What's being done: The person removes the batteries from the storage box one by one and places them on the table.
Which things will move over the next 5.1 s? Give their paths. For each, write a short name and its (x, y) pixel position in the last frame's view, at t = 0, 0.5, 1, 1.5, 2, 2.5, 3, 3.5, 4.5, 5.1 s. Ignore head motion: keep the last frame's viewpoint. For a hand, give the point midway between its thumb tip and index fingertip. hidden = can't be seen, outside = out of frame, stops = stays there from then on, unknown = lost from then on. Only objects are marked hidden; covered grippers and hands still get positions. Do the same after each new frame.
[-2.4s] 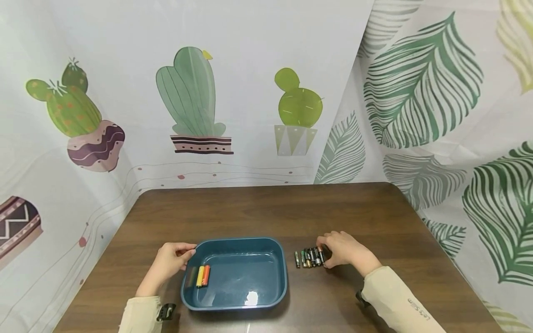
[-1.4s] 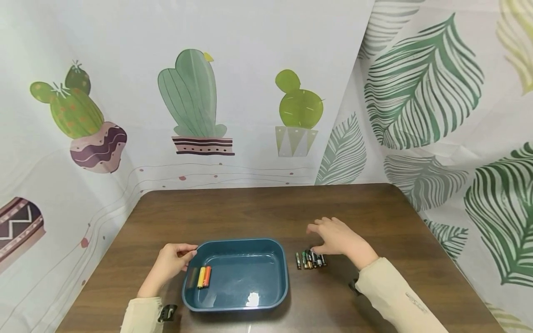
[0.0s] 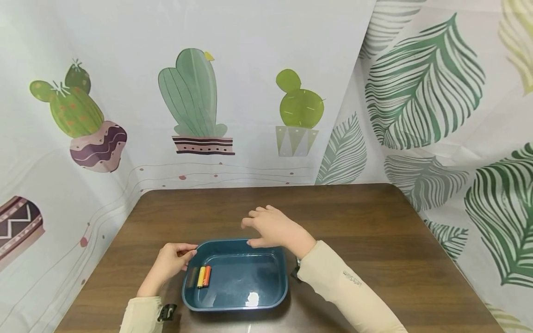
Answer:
orange battery: (207, 277) (207, 277) (207, 277) (207, 277) (206, 277) (206, 278) (206, 279) (209, 277) (217, 273) (232, 263)
right hand: (247, 238) (227, 249) (213, 265) (208, 275) (208, 279) (206, 279) (205, 278) (209, 279) (213, 276) (230, 266)

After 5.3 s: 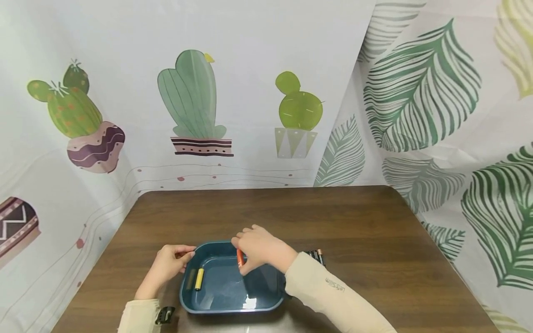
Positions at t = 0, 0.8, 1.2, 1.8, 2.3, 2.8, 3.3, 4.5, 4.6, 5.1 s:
orange battery: (240, 258) (282, 244) (303, 243) (323, 249) (327, 256) (326, 257) (326, 257) hidden hidden (326, 258)
right hand: (240, 262) (284, 248) (305, 248) (325, 253) (329, 259) (328, 260) (327, 258) (262, 235) (256, 236) (228, 248)

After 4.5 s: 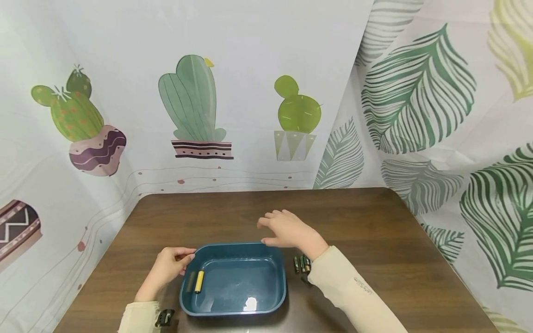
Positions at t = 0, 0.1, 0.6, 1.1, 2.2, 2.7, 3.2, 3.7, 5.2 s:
yellow battery: (199, 281) (199, 281) (199, 281) (199, 281) (199, 282) (200, 284) (200, 284) (202, 285) (233, 268)
right hand: (262, 237) (256, 237) (228, 249) (212, 264) (200, 284) (200, 285) (199, 285) (200, 284) (233, 273)

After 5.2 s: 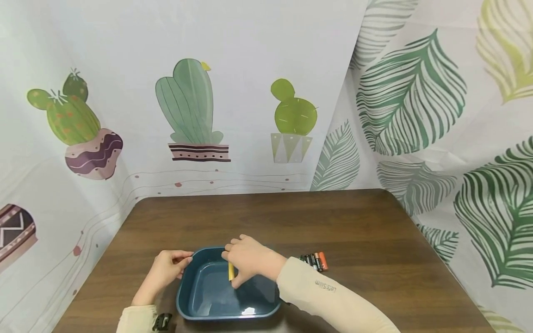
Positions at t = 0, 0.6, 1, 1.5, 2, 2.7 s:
yellow battery: (231, 270) (256, 254) (282, 246) (305, 243) (325, 248) hidden
right hand: (231, 275) (259, 260) (284, 251) (307, 247) (328, 252) unknown

